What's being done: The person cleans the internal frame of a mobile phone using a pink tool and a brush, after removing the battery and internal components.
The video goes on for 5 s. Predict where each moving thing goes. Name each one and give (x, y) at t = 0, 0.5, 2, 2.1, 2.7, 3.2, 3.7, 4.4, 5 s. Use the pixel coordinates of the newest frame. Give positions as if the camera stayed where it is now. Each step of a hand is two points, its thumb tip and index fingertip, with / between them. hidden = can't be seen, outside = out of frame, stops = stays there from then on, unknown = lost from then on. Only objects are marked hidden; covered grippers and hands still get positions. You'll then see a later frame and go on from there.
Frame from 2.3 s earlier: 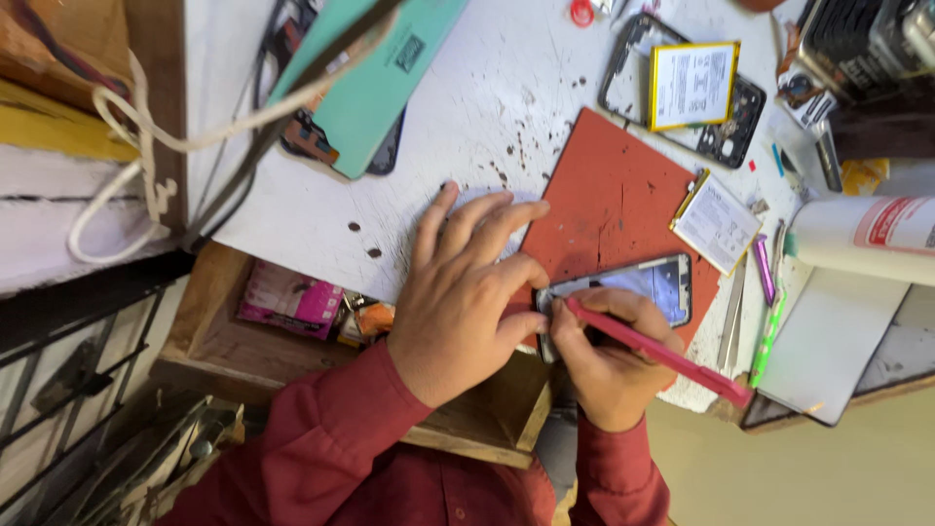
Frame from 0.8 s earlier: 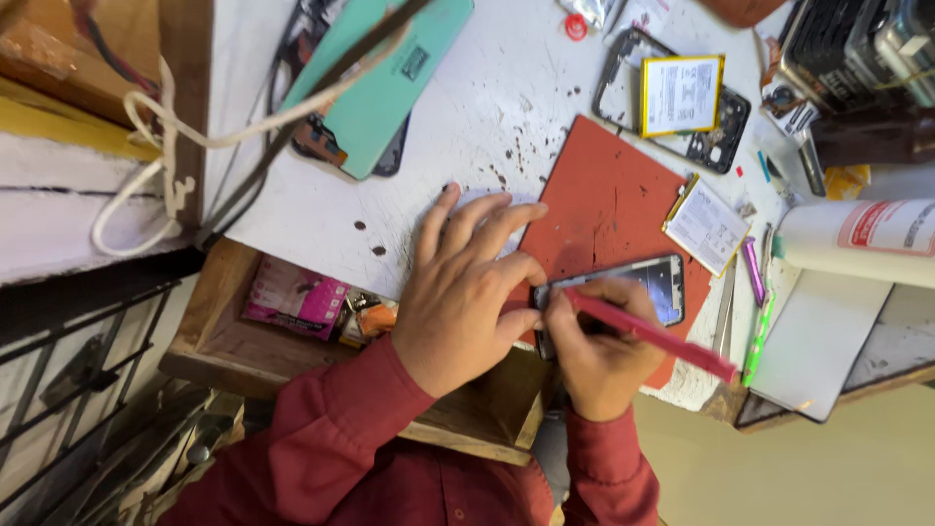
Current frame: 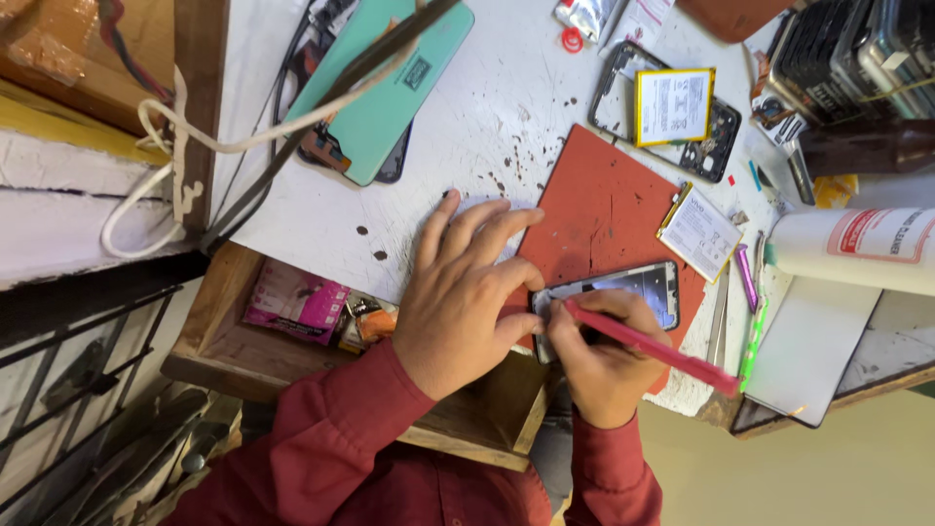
pink utility knife: (650, 346) (655, 339) (661, 336) (663, 341) (667, 345) (737, 368) (703, 360) (699, 354) (742, 376)
phone frame with silver and black inner plate: (609, 302) (609, 305) (608, 307) (607, 307) (610, 309) (610, 329) (604, 326) (611, 338) (609, 336)
left hand: (535, 321)/(528, 294) (537, 325)/(529, 294) (536, 325)/(526, 293) (536, 323)/(527, 290) (539, 326)/(526, 294) (540, 335)/(528, 304) (568, 296)/(562, 287) (578, 309)/(573, 302) (548, 305)/(522, 253)
right hand: (557, 299)/(581, 299) (567, 293)/(594, 298) (573, 289)/(599, 295) (571, 291)/(598, 295) (579, 290)/(605, 295) (636, 319)/(669, 319) (639, 325)/(641, 307) (643, 318)/(639, 303) (662, 334)/(662, 315)

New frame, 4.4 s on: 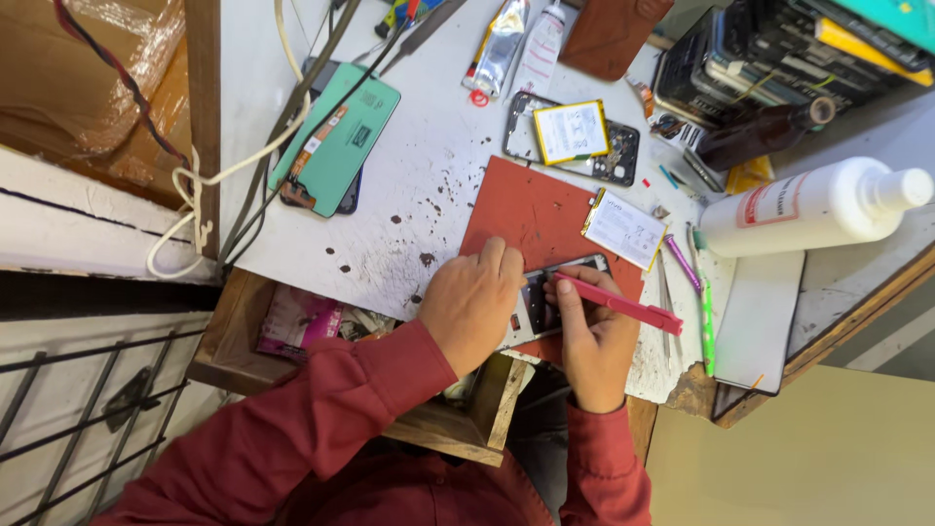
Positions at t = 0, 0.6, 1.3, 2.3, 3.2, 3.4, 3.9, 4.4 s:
pink utility knife: (615, 301) (643, 306) (567, 291) (584, 277) (631, 267) (521, 319) (530, 316) (564, 302)
left hand: (513, 285)/(506, 279) (478, 278)/(450, 243) (507, 352)/(469, 275) (502, 334)/(470, 276) (505, 335)/(470, 276) (499, 325)/(473, 276) (502, 329)/(470, 279) (511, 336)/(473, 279)
right hand: (564, 282)/(562, 273) (577, 288)/(576, 275) (508, 289)/(510, 278) (528, 265)/(533, 260) (560, 256)/(563, 250) (518, 289)/(518, 271) (526, 293)/(527, 269) (546, 280)/(549, 262)

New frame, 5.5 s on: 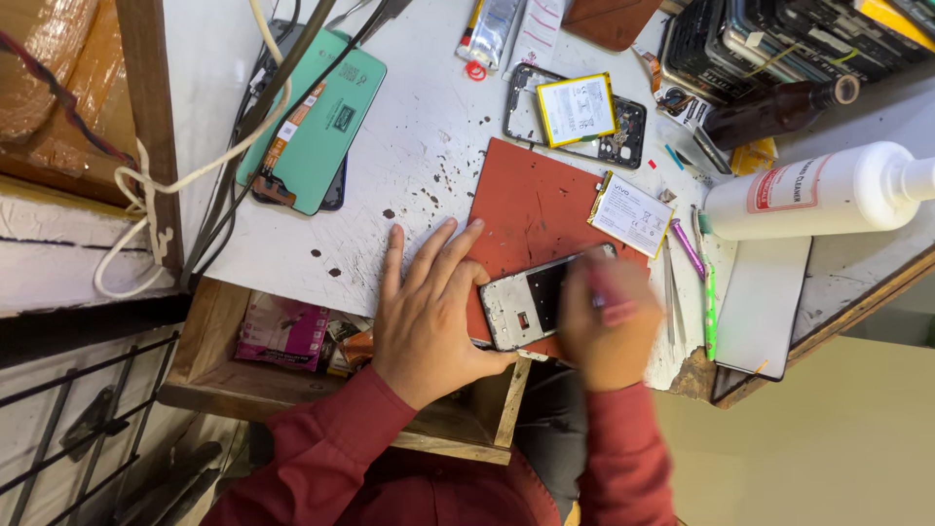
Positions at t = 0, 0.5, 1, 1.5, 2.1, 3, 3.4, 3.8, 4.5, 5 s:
pink utility knife: (605, 289) (680, 260) (489, 368) (553, 304) (591, 288) (635, 314) (598, 281) (596, 288) (606, 272) (640, 246)
left hand: (519, 349)/(480, 285) (517, 351)/(477, 288) (500, 326)/(476, 289) (511, 347)/(477, 285) (517, 350)/(479, 286) (505, 297)/(476, 292) (527, 357)/(493, 279) (526, 349)/(493, 277) stops
right hand: (578, 268)/(580, 260) (620, 248)/(623, 241) (483, 334)/(474, 302) (501, 304)/(511, 290) (539, 280)/(548, 271) (565, 307)/(571, 293) (540, 280)/(549, 272) (533, 288)/(548, 279) (547, 270)/(561, 263) (571, 262)/(579, 254)

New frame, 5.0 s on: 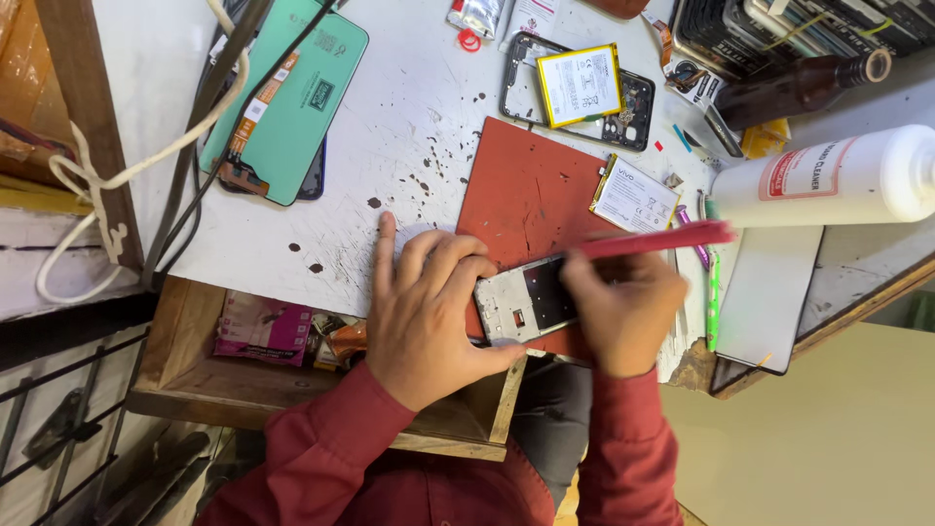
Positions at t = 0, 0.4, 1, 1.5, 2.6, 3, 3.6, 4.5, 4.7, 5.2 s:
pink utility knife: (653, 241) (720, 243) (683, 191) (693, 169) stops
green toothbrush: (713, 285) (713, 285) (713, 285) (757, 304) (608, 313) (525, 342) (529, 396) (558, 324) (678, 287) (559, 408)
phone frame with silver and black inner plate: (544, 297) (553, 294) (554, 315) (551, 331) (548, 332) (555, 327) (556, 319) (551, 319) stops
left hand: (521, 344)/(486, 274) (520, 347)/(487, 277) (504, 379)/(486, 297) (511, 402)/(475, 309) (516, 396)/(474, 316) (514, 392)/(474, 310) (518, 380)/(476, 301) stops
right hand: (573, 253)/(582, 244) (632, 234)/(645, 233) (652, 241)/(683, 203) (756, 341)/(762, 315) (628, 365)/(625, 344) (555, 390)/(543, 367) (589, 425)/(585, 413) (622, 363)/(620, 362) (670, 327)/(672, 319) (586, 432)/(587, 414)

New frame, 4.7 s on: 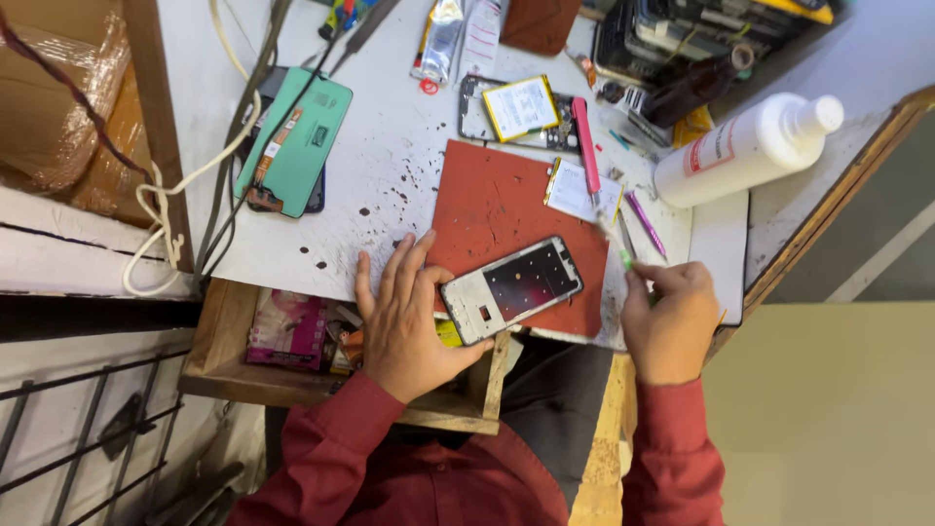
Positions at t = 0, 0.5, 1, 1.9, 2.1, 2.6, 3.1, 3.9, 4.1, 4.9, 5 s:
pink utility knife: (586, 148) (586, 148) (586, 148) (711, 283) (686, 372) (602, 329) (502, 249) (565, 215) (455, 288) (673, 277) (680, 294)
green toothbrush: (627, 260) (541, 376) (642, 259) (645, 237) stops
phone frame with silver and black inner plate: (511, 291) (510, 287) (507, 291) (514, 289) (514, 289) (514, 289) (504, 273) (492, 270) (502, 265) (520, 272) (520, 272)
left hand: (490, 342)/(446, 278) (490, 337)/(447, 275) (483, 341)/(445, 277) (426, 267)/(414, 268) (443, 267)/(434, 268) (482, 338)/(478, 327) (487, 340)/(431, 269) (478, 325)/(433, 274) (480, 323)/(437, 274) (525, 323)/(473, 231) (547, 315)/(514, 225)
right hand: (615, 284)/(615, 277) (556, 376)/(554, 361) (642, 271)/(648, 261) (660, 290)/(663, 282) (647, 356)/(655, 350) (566, 347)/(573, 333) (477, 284)/(491, 266) (542, 234)/(553, 233) (473, 286)/(479, 268) (627, 283)/(644, 272) (631, 298)/(643, 285)

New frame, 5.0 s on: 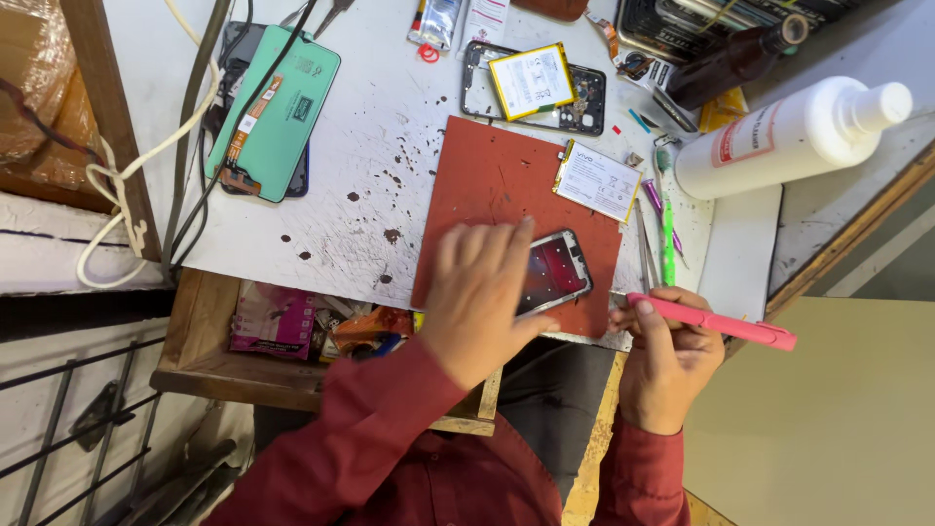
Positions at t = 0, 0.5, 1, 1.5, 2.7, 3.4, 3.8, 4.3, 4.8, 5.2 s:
pink utility knife: (710, 320) (630, 306) (614, 257) (612, 255) (664, 333) (591, 275) (608, 268) (656, 347) (594, 409) (590, 415)
phone frame with silver and black inner plate: (533, 278) (494, 348) (491, 336) (491, 332) (487, 345) (480, 356) (484, 347) (491, 351) (492, 365) (491, 364)
left hand: (552, 320)/(523, 219) (514, 325)/(511, 306) (512, 324)/(511, 312) (511, 319)/(507, 307) (514, 299)/(515, 278) (513, 322)/(520, 302) (512, 319)/(521, 302) (516, 309)/(515, 284) (513, 311)/(512, 291) (512, 312)/(511, 292)
right hand: (646, 305)/(662, 292) (556, 316)/(587, 295) (539, 276)/(566, 260) (540, 272)/(571, 252) (628, 317)/(624, 310) (526, 300)/(537, 278) (534, 275)/(552, 263) (616, 326)/(618, 324) (583, 365)/(598, 363) (577, 379)/(591, 372)

